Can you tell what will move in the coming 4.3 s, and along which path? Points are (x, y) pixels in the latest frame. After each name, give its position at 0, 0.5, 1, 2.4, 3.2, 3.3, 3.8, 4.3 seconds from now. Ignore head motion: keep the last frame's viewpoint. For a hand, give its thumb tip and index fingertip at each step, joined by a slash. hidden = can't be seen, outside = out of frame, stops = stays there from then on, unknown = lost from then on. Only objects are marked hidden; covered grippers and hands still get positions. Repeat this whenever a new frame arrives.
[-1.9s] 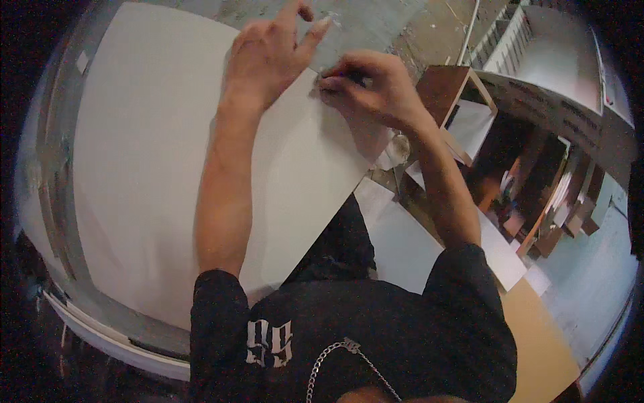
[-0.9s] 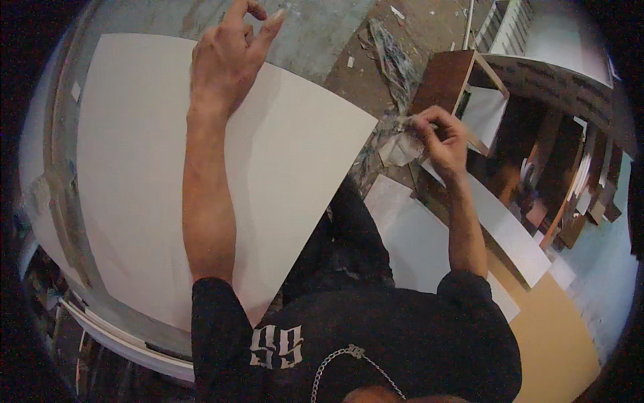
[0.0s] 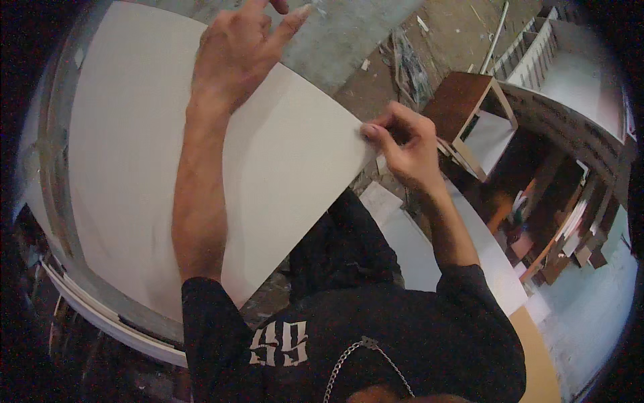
small wad of cloth: (367, 130) (344, 105) (373, 133) (366, 134) (305, 202) (253, 258) (242, 284) (255, 268)
left hand: (305, 9)/(274, 14) (313, 8)/(280, 14) (297, 17)/(272, 18) (176, 175)/(138, 149) (149, 275)/(132, 275) (149, 274)/(131, 274) (151, 284)/(132, 280) (149, 285)/(133, 279)
right hand: (364, 127)/(372, 130) (350, 105)/(358, 109) (383, 142)/(386, 138) (364, 127)/(368, 132) (309, 204)/(303, 202) (254, 259)/(254, 259) (247, 283)/(243, 286) (254, 268)/(255, 272)

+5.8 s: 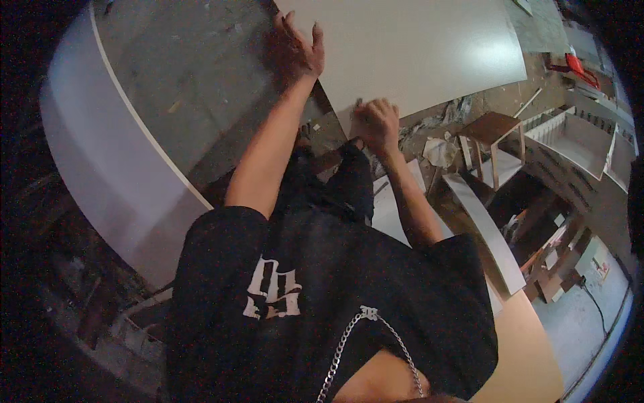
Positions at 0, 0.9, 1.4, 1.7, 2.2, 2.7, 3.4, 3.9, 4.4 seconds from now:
small wad of cloth: (359, 105) (348, 116) (341, 122) (345, 144) (335, 104) (330, 102) (327, 85) (321, 54) (319, 84)
left hand: (319, 24)/(290, 11) (316, 22)/(288, 10) (318, 31)/(288, 16) (326, 26)/(292, 4) (322, 5)/outside (307, 3)/outside (306, 3)/outside outside (339, 182)/(323, 184)
right hand: (359, 112)/(362, 108) (350, 125)/(352, 114) (347, 131)/(343, 129) (351, 141)/(348, 141) (340, 110)/(337, 104) (336, 112)/(330, 105) (333, 106)/(322, 87) (329, 65)/(323, 57) (324, 88)/(318, 88)

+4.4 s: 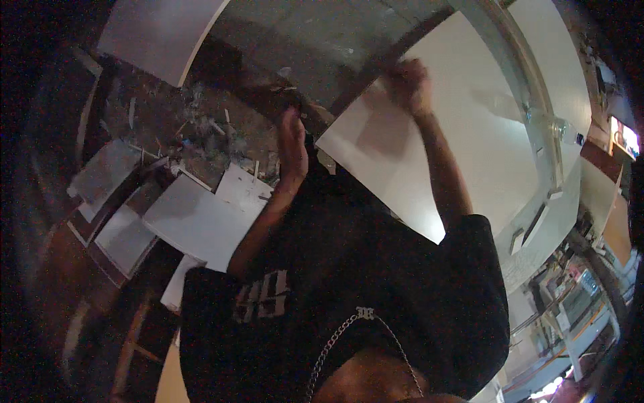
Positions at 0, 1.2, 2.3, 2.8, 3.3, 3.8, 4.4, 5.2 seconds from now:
small wad of cloth: (390, 73) (342, 119) (353, 106) (360, 109) hidden hidden hidden hidden
left hand: (305, 120)/(292, 107) (374, 141)/(360, 122) (377, 138)/(361, 121) (364, 140)/(354, 126) (337, 126)/(335, 123) (336, 121)/(336, 115) (342, 99)/(338, 105) (341, 126)/(339, 121)
right hand: (388, 78)/(385, 72) (351, 117)/(345, 117) (354, 112)/(349, 111) (365, 111)/(356, 111) (378, 123)/(371, 118) (345, 133)/(332, 131) (364, 139)/(359, 138) (384, 87)/(386, 87)

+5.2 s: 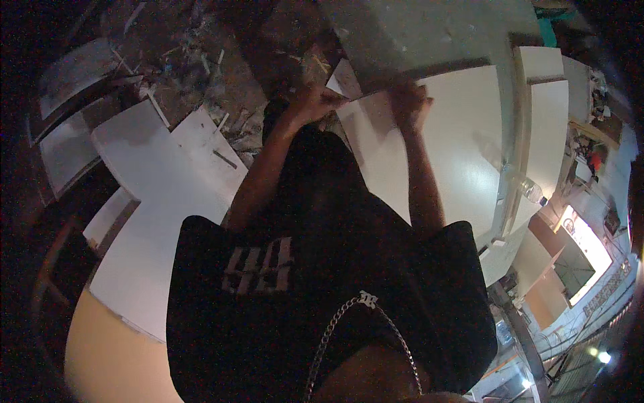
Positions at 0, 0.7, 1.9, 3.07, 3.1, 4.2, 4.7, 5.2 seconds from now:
clear plastic bottle with blue cap: (527, 187) (527, 187) (527, 187) (521, 181) (524, 180) (468, 69) (474, 7) (472, 21)
small wad of cloth: hidden (435, 80) (444, 112) (541, 190) (543, 189) (506, 110) (417, 80) (412, 100)
left hand: (343, 107)/(341, 101) (346, 102)/(341, 92) (359, 110)/(354, 98) (496, 130)/(508, 119) (501, 137)/(516, 126) (471, 90)/(485, 70) (475, 33)/outside (423, 47)/(423, 24)
right hand: (395, 92)/(397, 93) (439, 81)/(440, 81) (446, 115)/(451, 117) (536, 190)/(544, 187) (537, 189)/(545, 187) (507, 112)/(506, 105) (401, 94)/(415, 79) (405, 109)/(409, 99)

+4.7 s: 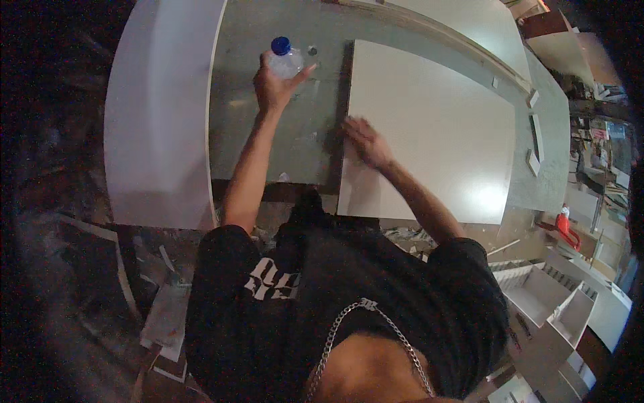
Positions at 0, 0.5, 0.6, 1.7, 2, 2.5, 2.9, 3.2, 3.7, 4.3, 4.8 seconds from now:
clear plastic bottle with blue cap: (285, 62) (297, 72) stops
small wad of cloth: (347, 124) (360, 141) (352, 153) (355, 164) (357, 157) (358, 146) (356, 150) (359, 155) (356, 158) (363, 131) (365, 151)
left hand: (313, 70)/(278, 54) (315, 126)/(295, 113) (327, 160)/(316, 153) (354, 195)/(340, 190) (354, 195)/(341, 189) (354, 196)/(340, 193) (353, 196)/(338, 193) (354, 197)/(343, 191) (355, 197)/(343, 192) (359, 195)/(348, 189) (358, 197)/(349, 192)
right hand: (353, 143)/(345, 127) (363, 154)/(359, 141) (359, 168)/(353, 157) (358, 176)/(350, 165) (354, 165)/(352, 157) (357, 157)/(353, 151) (357, 158)/(353, 153) (361, 160)/(358, 154) (358, 164)/(354, 161) (362, 135)/(363, 132) (367, 154)/(368, 151)

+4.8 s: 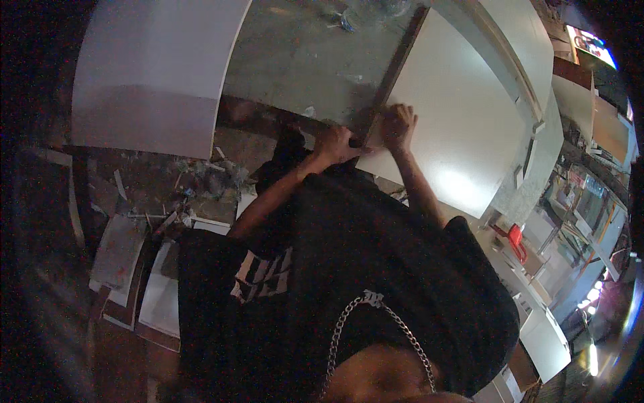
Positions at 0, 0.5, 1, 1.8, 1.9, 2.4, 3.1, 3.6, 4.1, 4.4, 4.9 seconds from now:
small wad of cloth: (385, 110) (389, 98) (392, 100) (385, 108) (386, 100) (387, 112) (396, 85) (413, 55) (420, 39) (419, 50) (409, 55)
left hand: (370, 154)/(356, 146) (368, 153)/(351, 143) (369, 150)/(353, 138) (362, 143)/(358, 128) (363, 146)/(359, 129) (367, 144)/(359, 123) (370, 149)/(360, 130) (374, 149)/(364, 131) (413, 119)/(414, 97) (408, 119)/(407, 103) (404, 120)/(402, 104)
right hand: (385, 113)/(388, 111) (389, 105)/(389, 99) (389, 101)/(391, 102) (383, 111)/(383, 112) (378, 109)/(382, 104) (386, 114)/(387, 114) (395, 88)/(396, 90) (411, 59)/(413, 61) (417, 42)/(419, 39) (419, 53)/(421, 52) (406, 62)/(406, 59)

